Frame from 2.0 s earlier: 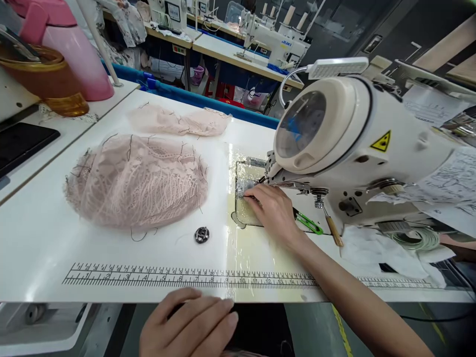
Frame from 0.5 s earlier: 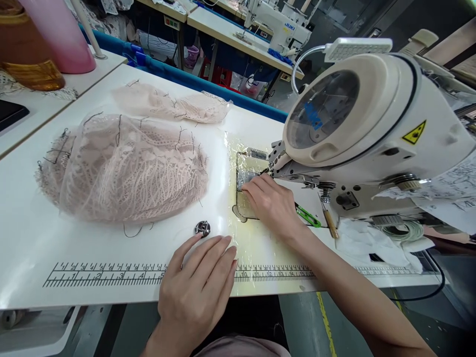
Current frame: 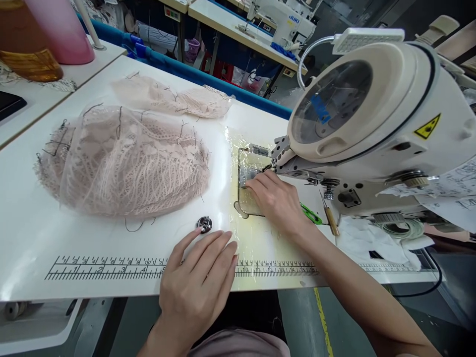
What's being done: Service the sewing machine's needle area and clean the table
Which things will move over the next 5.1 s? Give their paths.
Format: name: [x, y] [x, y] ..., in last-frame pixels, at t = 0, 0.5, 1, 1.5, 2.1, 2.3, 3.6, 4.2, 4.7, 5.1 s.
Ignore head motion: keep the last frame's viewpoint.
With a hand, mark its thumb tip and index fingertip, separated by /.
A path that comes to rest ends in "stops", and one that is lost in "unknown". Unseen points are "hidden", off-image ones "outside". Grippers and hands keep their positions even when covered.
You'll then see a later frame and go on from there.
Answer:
small dark metal presser foot: hidden [259, 177] [259, 177] [259, 177] [259, 177] hidden hidden hidden [241, 176] [241, 179]
left hand: [231, 251]/[238, 246] [231, 252]/[237, 246] [229, 251]/[234, 245] [228, 251]/[235, 245] [228, 250]/[235, 245] [228, 250]/[235, 243] [219, 252]/[226, 242] stops
right hand: [258, 185]/[252, 189] [265, 187]/[257, 190] [280, 190]/[269, 193] [279, 191]/[269, 194] [264, 189]/[259, 191] [254, 185]/[248, 184] [243, 165]/[237, 151] [244, 185]/[235, 173] [245, 186]/[237, 173] [249, 187]/[239, 175]

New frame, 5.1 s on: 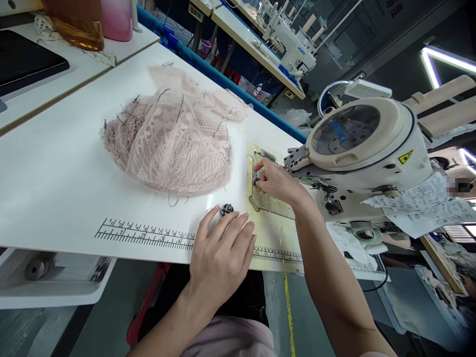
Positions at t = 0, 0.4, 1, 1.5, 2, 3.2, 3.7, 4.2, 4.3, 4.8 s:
small dark metal presser foot: [256, 178] [260, 172] [254, 172] [305, 305] [340, 327] hidden [279, 165] [294, 177] [302, 212] [323, 279]
left hand: [251, 232]/[255, 226] [250, 232]/[255, 226] [248, 233]/[256, 223] [287, 282]/[294, 275] [337, 318]/[324, 315] [272, 165]/[273, 162] [281, 160]/[277, 162] [292, 177]/[286, 176] [301, 212]/[294, 211] [316, 273]/[314, 276]
right hand: [264, 185]/[256, 173] [270, 174]/[262, 160] [255, 176]/[254, 148] [327, 311]/[258, 227] [389, 345]/[278, 239] unknown

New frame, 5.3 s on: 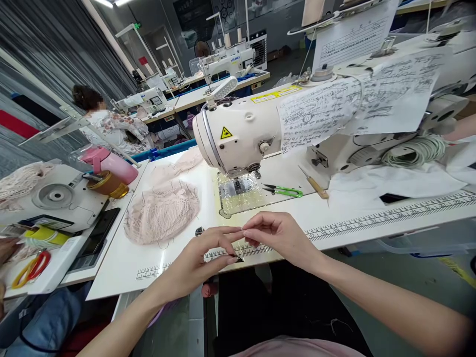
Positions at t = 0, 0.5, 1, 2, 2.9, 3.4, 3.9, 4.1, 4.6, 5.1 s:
small dark metal presser foot: [239, 260] [234, 256] [234, 258] [232, 258] [247, 263] [257, 274] [266, 246] [270, 237] [256, 236] [251, 237]
left hand: [233, 257]/[232, 259] [232, 254]/[230, 256] [233, 255]/[229, 257] [231, 252]/[226, 256] [245, 259]/[242, 264] [251, 269]/[244, 277] [247, 262]/[249, 245] [240, 266]/[248, 261] [256, 286]/[266, 276] [260, 287]/[269, 282]
right hand: [243, 235]/[244, 234] [245, 229]/[242, 231] [246, 227]/[242, 230] [247, 228]/[242, 231] [247, 254]/[241, 255] [256, 266]/[245, 272] [260, 269]/[242, 257] [267, 238]/[263, 228] [264, 239]/[259, 242] [263, 242]/[257, 247]

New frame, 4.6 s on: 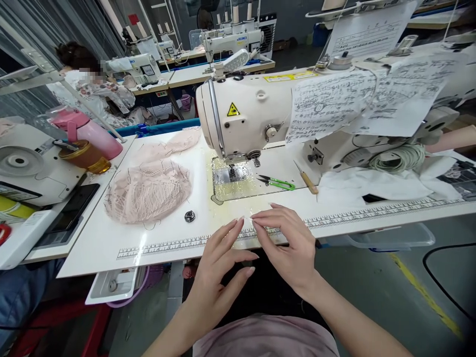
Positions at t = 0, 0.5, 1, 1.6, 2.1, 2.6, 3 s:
small dark metal presser foot: [252, 221] [246, 222] [245, 223] [249, 239] [240, 236] [226, 216] [222, 162]
left hand: [246, 268]/[256, 259] [250, 269]/[259, 264] [245, 263]/[246, 259] [239, 247]/[234, 238] [244, 238]/[242, 242] [224, 212]/[223, 219] [218, 163]/[217, 164]
right hand: [259, 224]/[255, 226] [257, 227]/[253, 231] [261, 227]/[258, 233] [261, 251]/[263, 249] [243, 241]/[249, 245] [241, 222]/[239, 210] [269, 203]/[266, 196]

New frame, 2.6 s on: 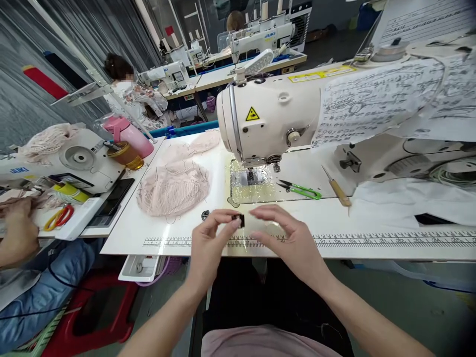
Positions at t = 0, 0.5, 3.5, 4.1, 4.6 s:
small dark metal presser foot: [239, 220] [240, 164] hidden hidden hidden
left hand: [238, 217]/[236, 223] [236, 165]/[235, 166] unknown
right hand: [254, 228]/[253, 216] [287, 212]/[284, 203] [292, 211]/[290, 204] stops

